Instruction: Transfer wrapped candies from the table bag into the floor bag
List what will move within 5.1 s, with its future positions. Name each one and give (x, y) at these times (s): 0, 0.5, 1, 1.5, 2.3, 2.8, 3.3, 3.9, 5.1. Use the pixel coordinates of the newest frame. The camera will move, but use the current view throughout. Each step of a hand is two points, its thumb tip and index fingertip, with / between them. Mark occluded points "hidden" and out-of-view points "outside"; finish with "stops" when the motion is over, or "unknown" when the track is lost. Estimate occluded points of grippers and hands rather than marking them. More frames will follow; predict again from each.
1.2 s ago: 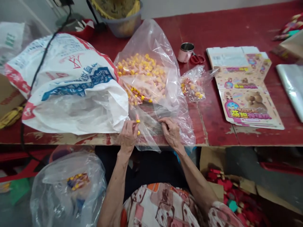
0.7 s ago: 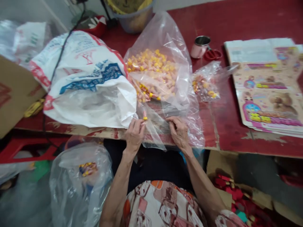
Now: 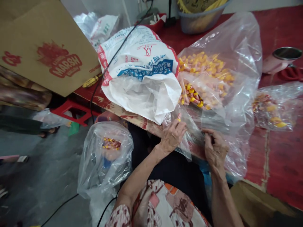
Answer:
pink candy with yellow tip: (179, 119) (179, 119) (179, 119) (179, 119) (192, 132) (167, 120) (167, 120) hidden hidden
left hand: (185, 128)/(186, 126) (186, 119)/(185, 108) (179, 126)/(184, 117) (165, 125)/(167, 118) (172, 127)/(174, 119) (111, 132)/(112, 124) (141, 125)/(146, 119) (173, 116)/(176, 106) (175, 127)/(174, 113)
right hand: (207, 134)/(202, 132) (207, 135)/(202, 132) (206, 135)/(202, 132) (184, 123)/(185, 117) (193, 130)/(195, 120) (181, 124)/(183, 121) unknown

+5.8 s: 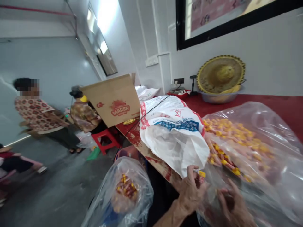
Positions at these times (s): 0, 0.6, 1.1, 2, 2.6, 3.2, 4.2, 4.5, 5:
left hand: (207, 186)/(199, 170) (205, 194)/(208, 191) (206, 198)/(211, 187) (205, 195)/(209, 180) (211, 191)/(212, 186) (205, 192)/(211, 178) (205, 189)/(209, 179) (205, 189)/(210, 179) (209, 193)/(213, 182)
right hand: (218, 189)/(223, 179) (216, 189)/(219, 179) (216, 189)/(220, 179) (215, 191)/(216, 187) (215, 192)/(216, 187) (217, 194)/(217, 187) (214, 194)/(215, 187) (215, 195)/(216, 187) (216, 194)/(216, 190)

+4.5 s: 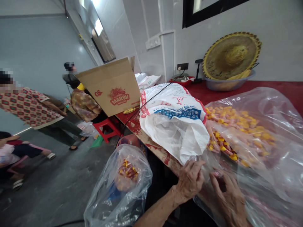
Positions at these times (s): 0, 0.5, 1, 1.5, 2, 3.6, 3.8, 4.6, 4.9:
left hand: (201, 172)/(206, 163) (205, 176)/(210, 166) (203, 175)/(206, 165) (201, 170)/(205, 163) (199, 171)/(204, 170) (202, 170)/(207, 166) (204, 171)/(210, 169) (146, 164)/(148, 161) (213, 177)/(211, 163)
right hand: (211, 177)/(212, 171) (211, 177)/(212, 173) (209, 178)/(211, 174) (213, 175)/(211, 171) (213, 172)/(210, 166) (214, 173)/(211, 164) (213, 174)/(211, 167) (212, 173)/(211, 170) (209, 175)/(207, 170)

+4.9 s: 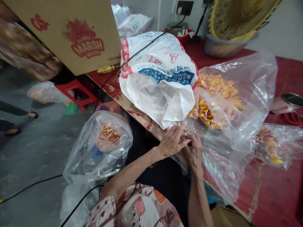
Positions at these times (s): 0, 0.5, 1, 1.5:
left hand: (187, 138)/(188, 127) (185, 130)/(186, 128) (183, 131)/(184, 128) (182, 137)/(187, 133)
right hand: (184, 137)/(183, 133) (192, 138)/(188, 129) (192, 137)/(187, 129) (190, 137)/(185, 131)

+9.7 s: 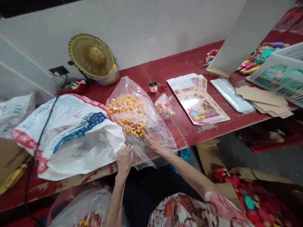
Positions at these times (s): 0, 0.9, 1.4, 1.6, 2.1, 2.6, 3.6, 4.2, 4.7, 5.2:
left hand: (130, 151)/(131, 145) (133, 148)/(129, 147) (135, 146)/(135, 146) (135, 145)/(135, 145) (134, 146)/(133, 145) (134, 146)/(133, 146) (134, 145)/(131, 146) (134, 148)/(136, 148) (138, 151)/(138, 149) (137, 153)/(138, 150)
right hand: (145, 136)/(139, 130) (142, 136)/(141, 137) (138, 140)/(140, 143) (143, 137)/(143, 141) (141, 142)/(139, 144) (140, 142)/(138, 148) (140, 137)/(136, 133) (138, 133)/(139, 135) unknown

